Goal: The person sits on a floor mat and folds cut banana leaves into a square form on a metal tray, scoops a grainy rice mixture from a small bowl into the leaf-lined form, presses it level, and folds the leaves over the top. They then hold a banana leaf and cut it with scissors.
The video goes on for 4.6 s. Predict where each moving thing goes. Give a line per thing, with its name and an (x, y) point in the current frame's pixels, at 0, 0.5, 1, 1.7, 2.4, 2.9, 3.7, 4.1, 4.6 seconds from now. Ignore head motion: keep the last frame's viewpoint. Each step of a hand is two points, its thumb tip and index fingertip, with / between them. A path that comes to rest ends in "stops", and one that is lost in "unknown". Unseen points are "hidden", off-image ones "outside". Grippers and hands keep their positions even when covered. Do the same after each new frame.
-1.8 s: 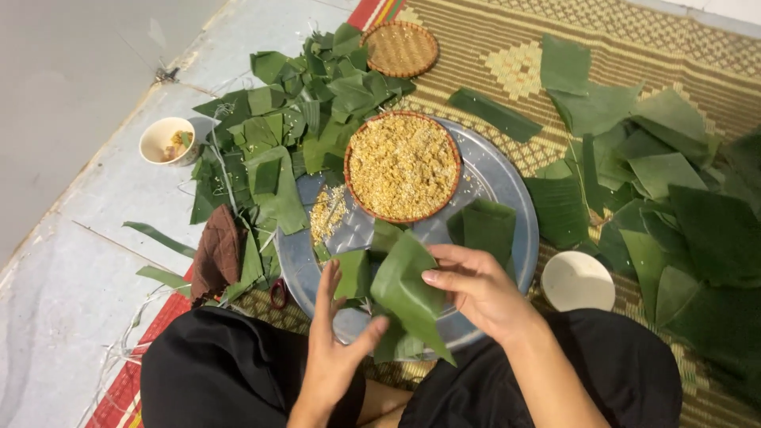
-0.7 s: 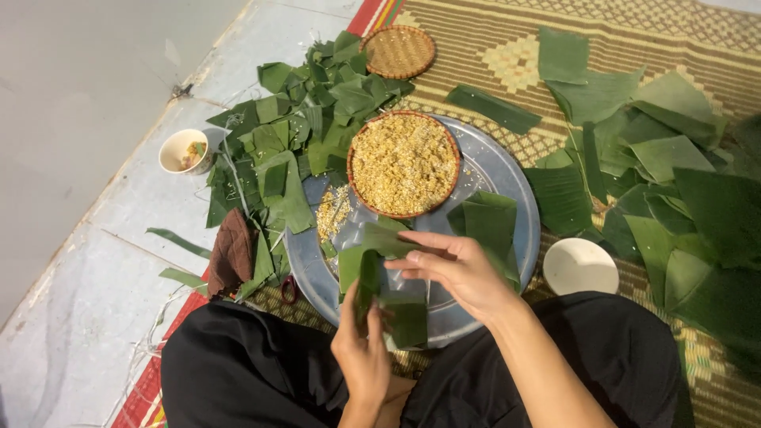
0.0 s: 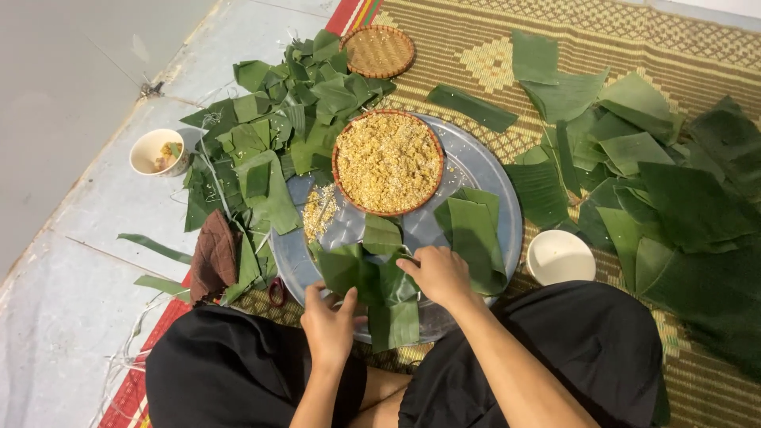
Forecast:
folded banana leaf strip: (357, 276) (374, 267) (366, 254) (380, 257) (374, 252) (381, 256) (380, 256) (386, 264) (399, 263)
square leaf-lined mold: (388, 279) (386, 275) (386, 270) (383, 268) (380, 262) stops
left hand: (353, 294)/(334, 286) (366, 297)/(355, 282) (367, 280)/(361, 275) (365, 273)/(352, 263) (369, 265)/(361, 249) (376, 266)/(360, 246) (375, 258)/(357, 247) (360, 267)/(346, 256) (409, 285)/(379, 252)
right hand: (402, 264)/(423, 276) (405, 269)/(426, 262) (404, 264)/(413, 259) (398, 259)/(411, 253) (397, 254)/(402, 246) (398, 257)/(398, 248) (413, 259)/(405, 255) (417, 257)/(426, 268) (415, 259)/(425, 260)

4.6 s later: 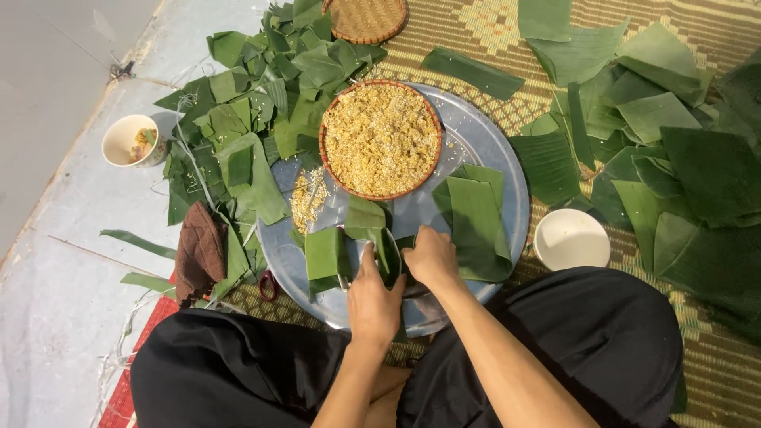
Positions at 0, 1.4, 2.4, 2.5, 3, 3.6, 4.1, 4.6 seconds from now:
folded banana leaf strip: (391, 257) (410, 259) (410, 259) (412, 260) (398, 254) (400, 260) (403, 255) (410, 251)
left hand: (401, 281)/(368, 246) (396, 291)/(381, 255) (396, 299)/(381, 291) (388, 306)/(375, 283) (354, 265)/(324, 238) (344, 263)/(342, 251) (350, 261)/(346, 253) (360, 276)/(350, 254)
right hand: (408, 251)/(420, 251) (409, 261)/(434, 254) (423, 265)/(431, 245) (425, 261)/(441, 238) (392, 269)/(406, 236) (398, 250)/(410, 239) (399, 271)/(420, 236) (414, 246)/(439, 232)

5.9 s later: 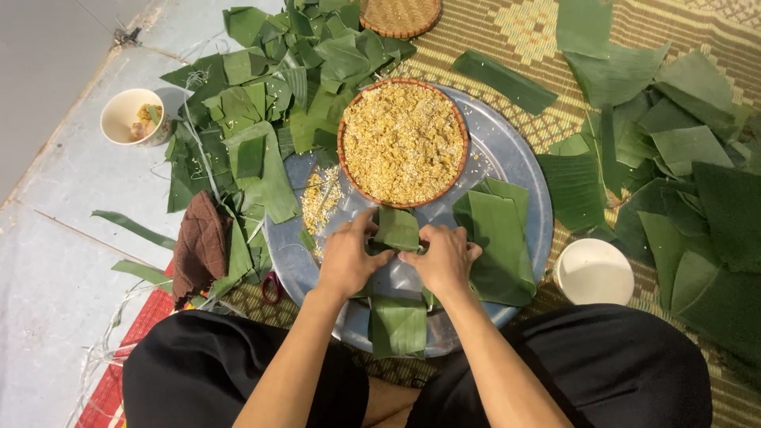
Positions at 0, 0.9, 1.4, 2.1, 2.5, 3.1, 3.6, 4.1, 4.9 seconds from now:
light green banana leaf strip: (501, 245) (501, 245) (501, 245) (501, 245) (501, 245) (501, 245) (501, 245) (506, 242) (521, 259)
left hand: (388, 257)/(373, 212) (370, 258)/(374, 209) (394, 247)/(356, 210) (378, 245)/(384, 242) (380, 244)/(385, 240) (398, 246)/(400, 243) (368, 293)/(325, 264) (368, 285)/(349, 251) (403, 244)/(385, 233)
right hand: (401, 257)/(420, 246) (407, 257)/(417, 243) (405, 255)/(422, 230) (408, 267)/(435, 242) (408, 259)/(430, 243) (417, 284)/(438, 246) (445, 225)/(476, 195) (493, 232)/(502, 192) (501, 217)/(503, 193)

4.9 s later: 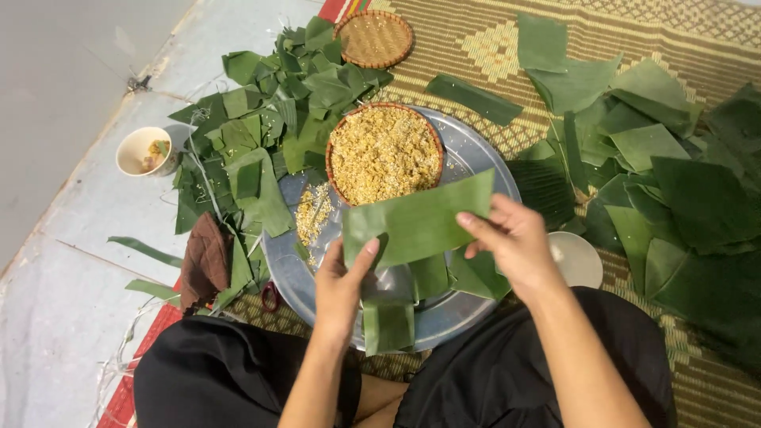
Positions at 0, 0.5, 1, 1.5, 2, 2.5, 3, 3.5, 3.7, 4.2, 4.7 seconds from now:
light green banana leaf strip: (419, 220) (369, 278) (373, 275) (372, 269) (378, 281) (379, 278) (379, 279) (381, 280) stops
left hand: (378, 245)/(366, 240) (364, 286)/(348, 278) (367, 276)/(347, 278) (361, 277)/(347, 286) (373, 295)/(354, 287) (368, 300)/(348, 277) (378, 304)/(345, 277) (372, 299)/(340, 273) (367, 274)/(347, 264) (351, 274)/(349, 274) (362, 296)/(347, 280)
right hand: (464, 217)/(465, 197) (403, 278)/(421, 268) (401, 271)/(418, 282) (404, 268)/(418, 283) (401, 273)/(413, 287) (409, 285)/(423, 290) (403, 298)/(429, 267) (399, 292)/(428, 265) (405, 271)/(430, 255) (401, 281)/(431, 256) (406, 292)/(433, 257)

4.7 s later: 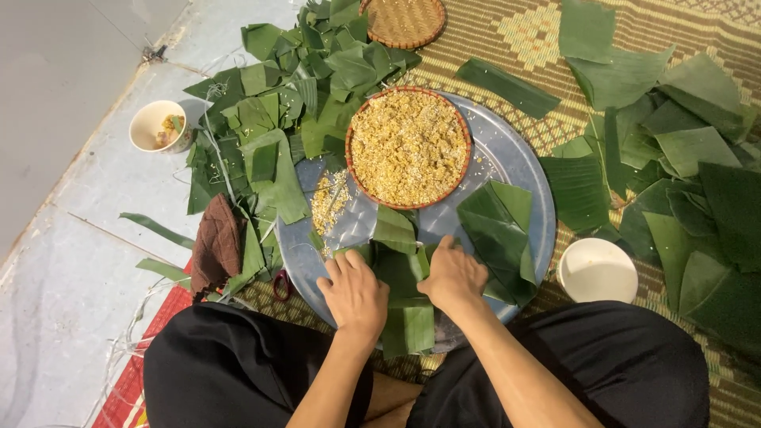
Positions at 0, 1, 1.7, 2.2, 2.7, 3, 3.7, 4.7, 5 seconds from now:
dark green banana leaf strip: (496, 239) (496, 239) (496, 239) (496, 239) (496, 239) (498, 238) (413, 225) (359, 279) (389, 262)
left hand: (375, 285)/(360, 268) (384, 279)/(355, 269) (381, 261)/(371, 266) (379, 272)/(370, 277) (377, 279)/(369, 286) (365, 297)/(362, 293) (360, 298)/(372, 282) (400, 316)/(403, 328) (392, 329)/(382, 302)
right hand: (421, 284)/(451, 248) (424, 251)/(455, 242) (423, 253)/(432, 266) (429, 277)/(439, 288) (426, 278)/(435, 285) (506, 231)/(539, 220) (453, 290)/(455, 271) (405, 236)/(399, 222) (402, 239)/(401, 238)

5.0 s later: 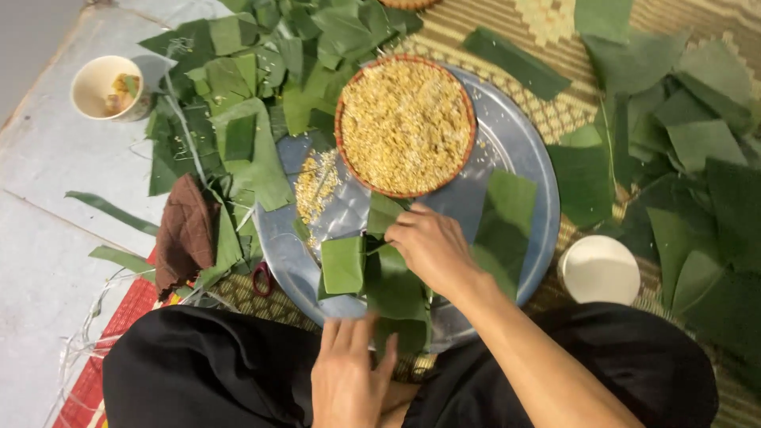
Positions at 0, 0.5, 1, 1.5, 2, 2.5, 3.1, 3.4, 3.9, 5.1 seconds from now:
dark green banana leaf strip: (396, 289) (407, 269) (405, 271) (405, 267) (405, 264) (403, 274) (419, 289) (421, 285) (405, 271) (418, 277)
left hand: (388, 342)/(378, 314) (429, 333)/(407, 287) (408, 319)/(405, 310) (422, 312)/(405, 292) (404, 330)/(400, 295) (410, 331)/(404, 293) (387, 291)/(390, 272) (386, 287)/(390, 258) (408, 292)/(410, 259) (414, 280)/(408, 285)
right hand: (397, 243)/(395, 242) (406, 246)/(409, 226) (419, 252)/(423, 215) (416, 256)/(418, 220) (408, 251)/(414, 215) (386, 250)/(398, 247) (385, 250)/(401, 243) (389, 246)/(404, 243) (395, 246)/(411, 246) (424, 234)/(435, 224)

